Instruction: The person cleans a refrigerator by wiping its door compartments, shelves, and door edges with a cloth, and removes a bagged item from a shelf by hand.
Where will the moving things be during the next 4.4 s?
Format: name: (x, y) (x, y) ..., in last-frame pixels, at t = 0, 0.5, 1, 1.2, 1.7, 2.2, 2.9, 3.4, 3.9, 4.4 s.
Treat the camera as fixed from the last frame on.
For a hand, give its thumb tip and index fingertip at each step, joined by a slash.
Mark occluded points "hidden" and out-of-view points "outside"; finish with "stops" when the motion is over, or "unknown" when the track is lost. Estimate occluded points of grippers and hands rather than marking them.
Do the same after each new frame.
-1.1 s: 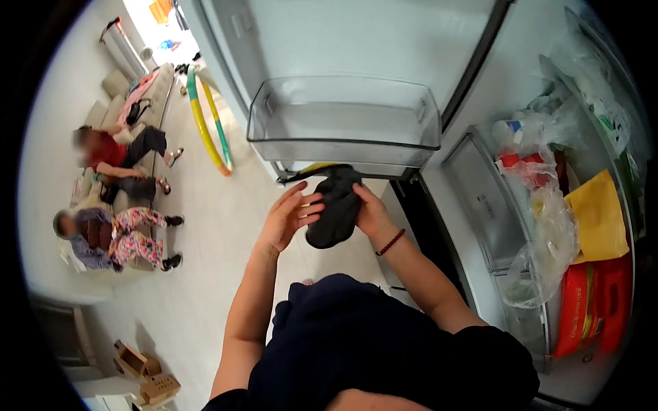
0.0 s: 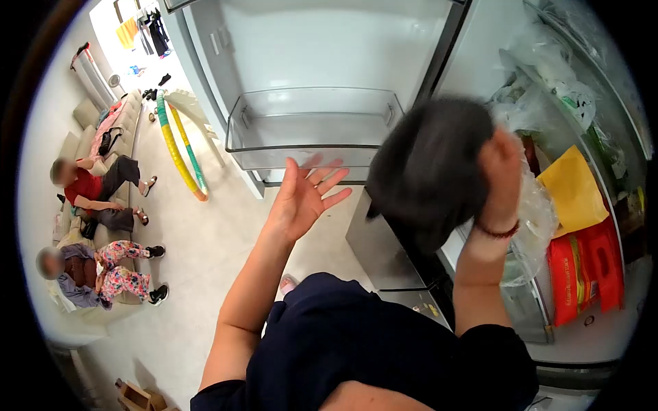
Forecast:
dark grey and yellow cloth: (429, 170) (351, 134) (363, 143) (363, 127) (332, 141) (296, 146) (307, 228) (329, 204) (269, 117) (299, 151)
left hand: (282, 156)/(327, 155) (307, 143)/(356, 151) (330, 136)/(358, 149) (325, 137)/(356, 151) (329, 138)/(356, 145) (333, 144)/(356, 149) (278, 191)/(292, 180) (229, 177)/(250, 173) (234, 165)/(264, 157) (237, 172)/(267, 159)
right hand: (448, 136)/(439, 131) (389, 144)/(380, 146) (339, 148)/(342, 148) (349, 117)/(333, 115) (347, 135)/(304, 135) (287, 139)/(266, 133) (330, 241)/(315, 217) (338, 202)/(312, 163) (266, 136)/(247, 114) (292, 170)/(281, 159)

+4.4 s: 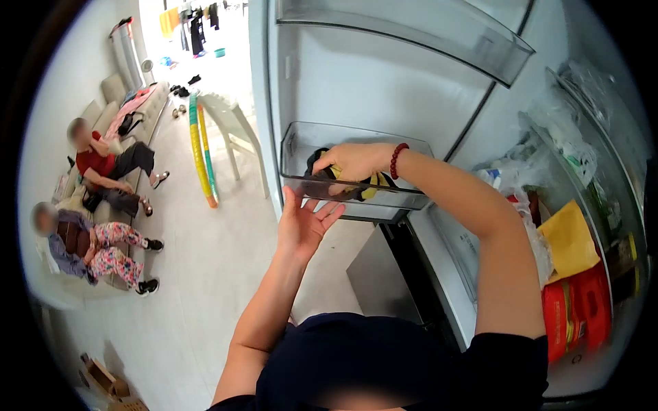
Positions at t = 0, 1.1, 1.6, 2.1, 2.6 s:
dark grey and yellow cloth: (344, 179) (392, 114) (406, 138) (342, 92) (442, 240)
left hand: (286, 185)/(314, 180) (290, 182)/(315, 180) (289, 175)/(312, 173) (292, 174)/(313, 174) (292, 170)/(314, 168)
right hand: (337, 194)/(325, 183) (388, 132)/(383, 119) (394, 133)/(391, 117) (320, 104)/(319, 100) (435, 237)/(425, 206)

